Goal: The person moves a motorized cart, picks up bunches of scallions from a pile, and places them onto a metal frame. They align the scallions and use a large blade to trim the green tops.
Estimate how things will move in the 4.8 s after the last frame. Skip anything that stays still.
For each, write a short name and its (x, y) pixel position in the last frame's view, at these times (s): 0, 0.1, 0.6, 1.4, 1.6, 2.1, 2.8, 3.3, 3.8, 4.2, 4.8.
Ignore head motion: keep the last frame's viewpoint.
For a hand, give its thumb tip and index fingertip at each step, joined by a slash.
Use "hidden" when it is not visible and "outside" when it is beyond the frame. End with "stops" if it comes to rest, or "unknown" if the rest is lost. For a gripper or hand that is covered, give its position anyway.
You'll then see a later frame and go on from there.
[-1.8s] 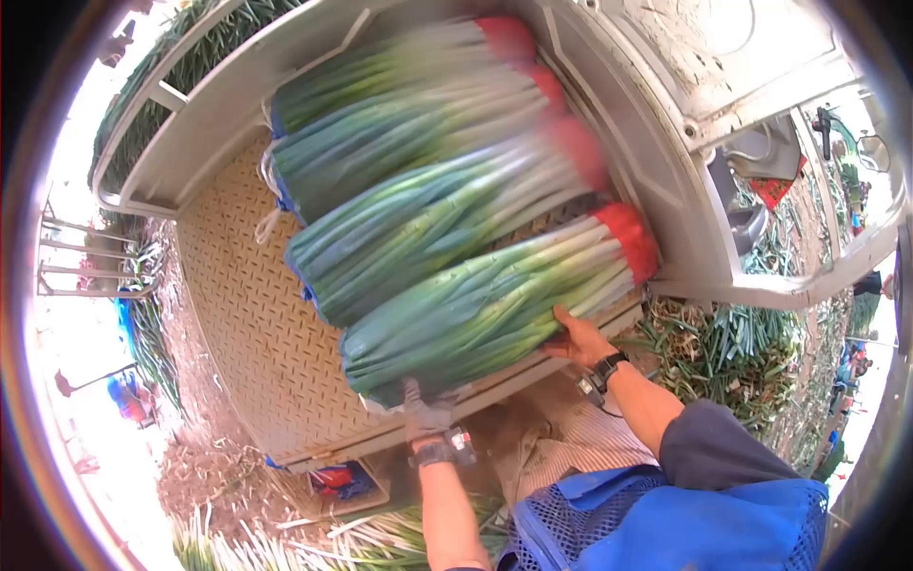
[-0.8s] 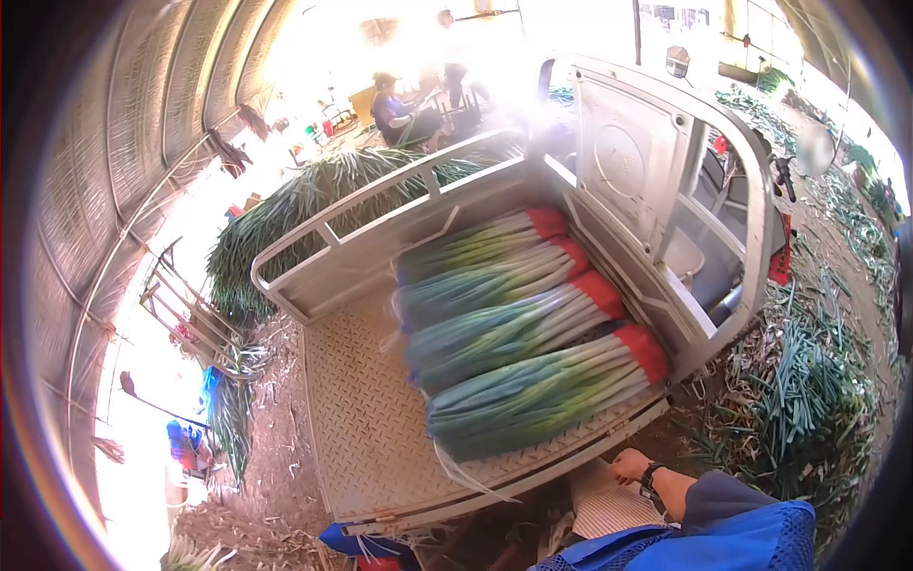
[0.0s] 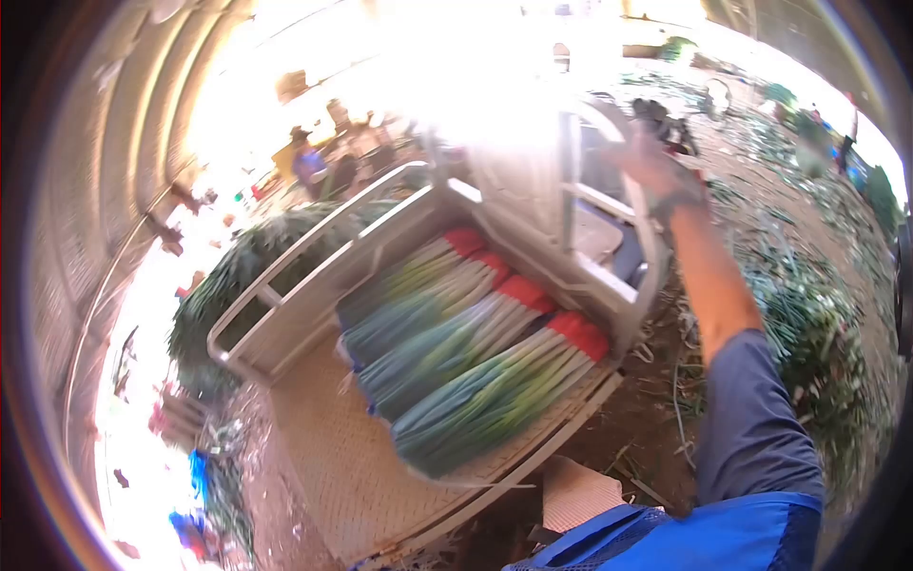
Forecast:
left hand: (499, 512)/(503, 518) (514, 498)/(514, 505) (544, 473)/(538, 477) (543, 478)/(538, 481) (543, 480)/(537, 482) (542, 483)/(537, 485) (539, 485)/(535, 486) stops
right hand: (608, 153)/(615, 126) (605, 157)/(617, 140) (614, 145)/(635, 140) stops

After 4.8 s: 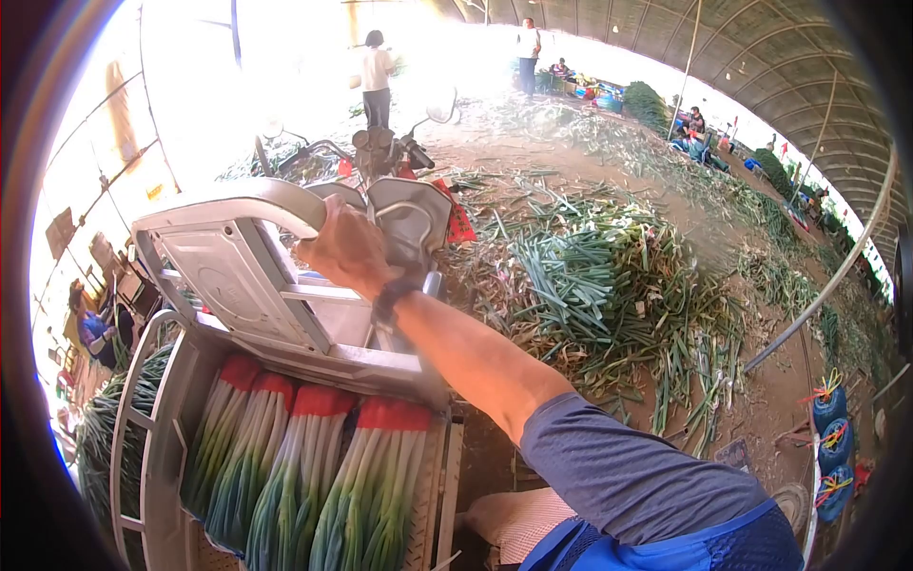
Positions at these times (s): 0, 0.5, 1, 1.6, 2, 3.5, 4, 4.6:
left hand: (473, 565)/(470, 565) (474, 567)/(471, 567) (474, 568)/(471, 567) outside outside outside stops

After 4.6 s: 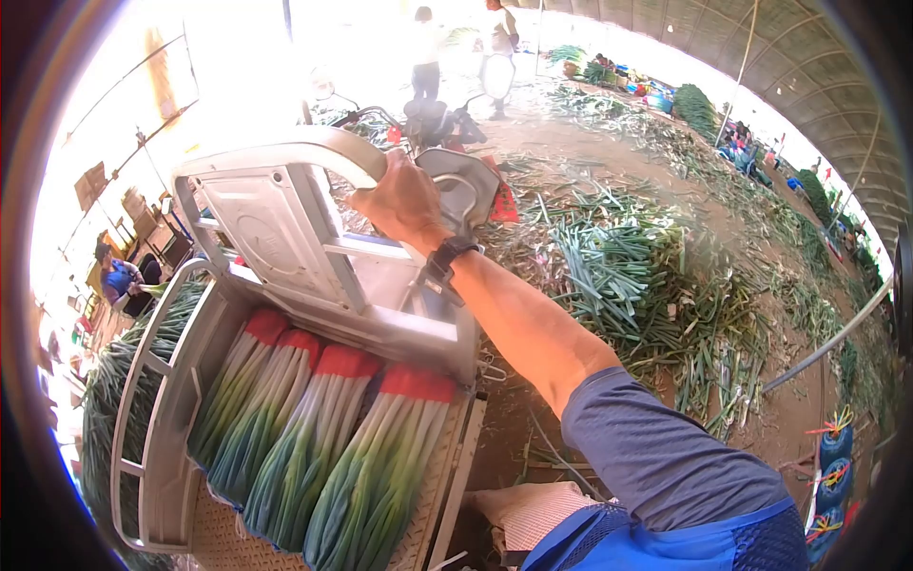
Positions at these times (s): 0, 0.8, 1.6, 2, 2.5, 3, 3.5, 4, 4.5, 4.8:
sliding metal frame: hidden hidden hidden hidden outside outside outside (665, 565) (650, 550) (654, 549)
left hand: outside/(471, 567) outside outside outside outside outside (659, 536)/(658, 536) (655, 545)/(661, 540) (663, 551)/(657, 547) (661, 554)/(661, 546)
right hand: (353, 197)/(386, 173) (352, 198)/(387, 171) (346, 200)/(378, 176) (377, 297)/(391, 277) outside outside outside outside outside outside

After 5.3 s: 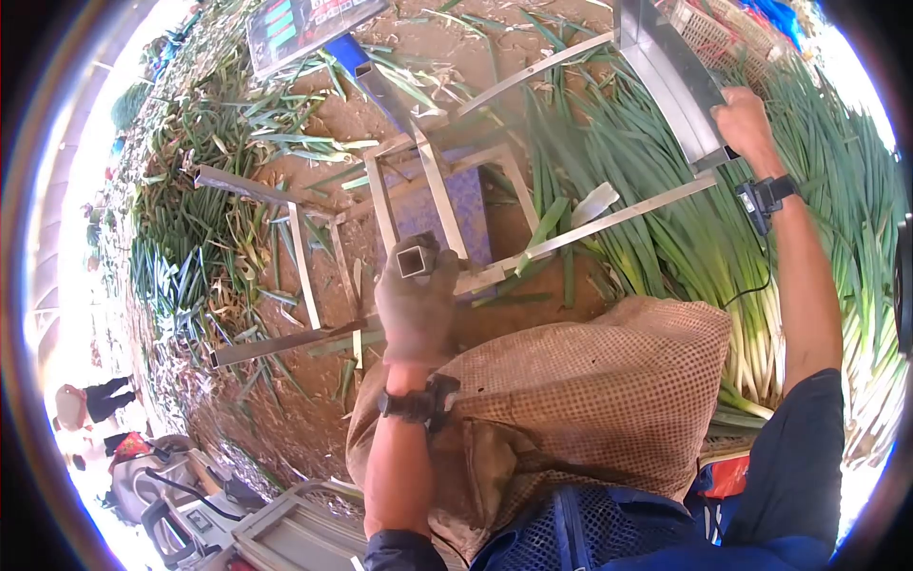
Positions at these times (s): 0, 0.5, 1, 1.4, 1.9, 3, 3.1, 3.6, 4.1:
sliding metal frame: (478, 193) (478, 192) (477, 203) (468, 208) (488, 205) (504, 222) (500, 217) (481, 196) (498, 205)
handful of loose green leaves: (545, 228) (545, 228) (545, 228) (545, 228) (545, 228) (541, 312) (562, 309) (708, 207) hidden
left hand: (447, 259)/(433, 240) (447, 260)/(438, 241) (451, 254)/(441, 244) (449, 254)/(438, 241) (464, 255)/(427, 230) (468, 285)/(444, 256) (459, 295)/(435, 264) (474, 287)/(445, 264) (464, 290)/(450, 272)
right hand: (724, 108)/(722, 90) (719, 110)/(725, 109) (704, 107)/(715, 104) (654, 154)/(674, 159) (627, 216)/(623, 196) (561, 287)/(556, 281) (580, 291)/(573, 285) (715, 191)/(712, 191) (758, 96)/(757, 107)

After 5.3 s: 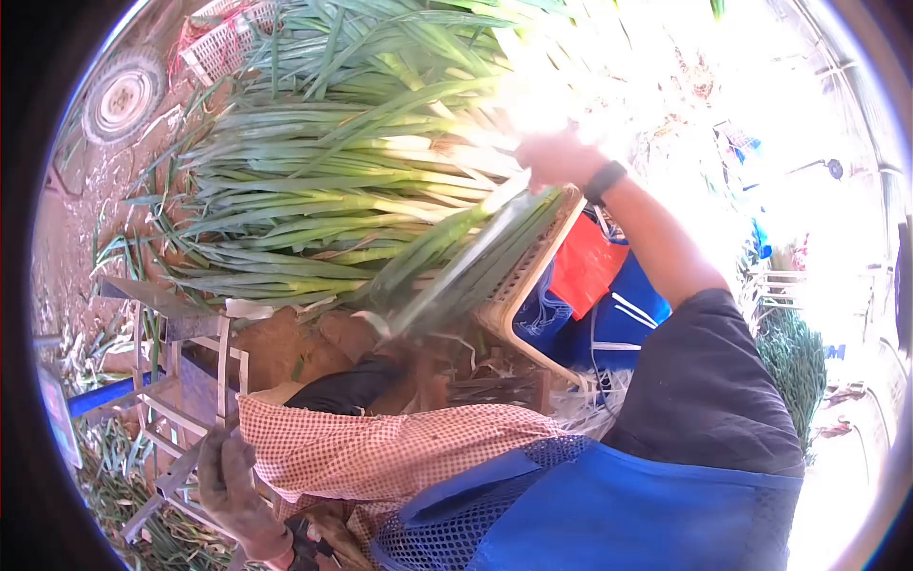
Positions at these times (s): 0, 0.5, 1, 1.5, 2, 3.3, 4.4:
bunch of thick scallions: (449, 236) (343, 266) (280, 342) (279, 350) (288, 340) (310, 280) (280, 296)
long scallion with dark leaves: (514, 246) (514, 246) (505, 224) (378, 120) (353, 175) hidden hidden
left hand: (226, 444)/(220, 426) (382, 249)/(396, 227) (304, 329)/(294, 305) (316, 337)/(298, 318) (318, 328)/(312, 316) (319, 280)/(327, 269) (281, 285)/(290, 278)
right hand: (539, 179)/(531, 167) (478, 279)/(475, 259) (511, 216)/(510, 211) (355, 124)/(372, 109) (423, 157)/(435, 142) (412, 239)/(383, 190) (407, 172)/(390, 168)

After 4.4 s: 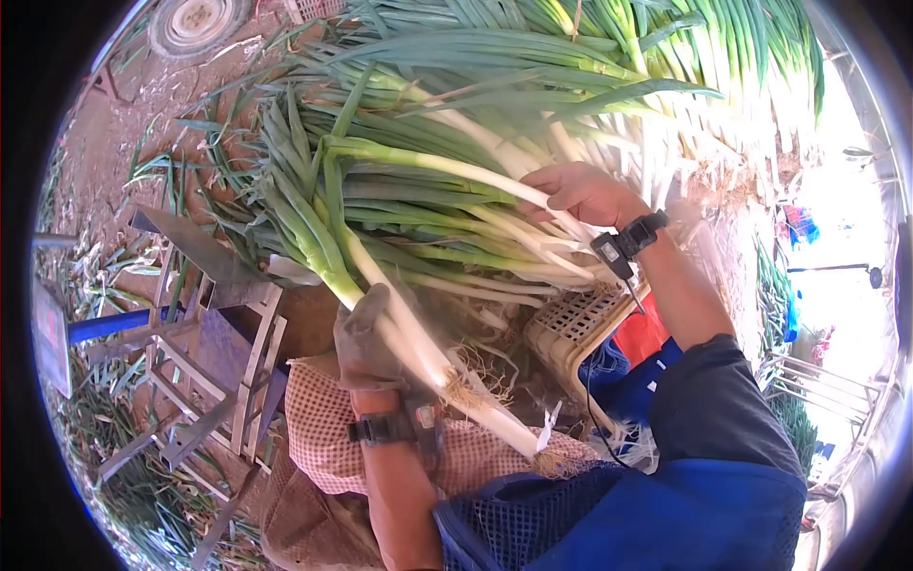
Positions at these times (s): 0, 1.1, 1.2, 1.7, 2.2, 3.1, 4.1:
bunch of thick scallions: (364, 293) (368, 296) (362, 298) (371, 294) (351, 290) (372, 276) (387, 300)
left hand: (378, 287)/(385, 278) (394, 311)/(398, 297) (380, 307)/(393, 296) (381, 300)/(392, 289) (367, 307)/(385, 288) (397, 296)/(386, 273) (404, 309)/(418, 282)
right hand: (545, 202)/(520, 187) (387, 294)/(390, 281) (395, 308)/(404, 289) (424, 303)/(432, 288) (488, 170)/(511, 152) (479, 378)/(500, 327) (473, 403)/(470, 376)

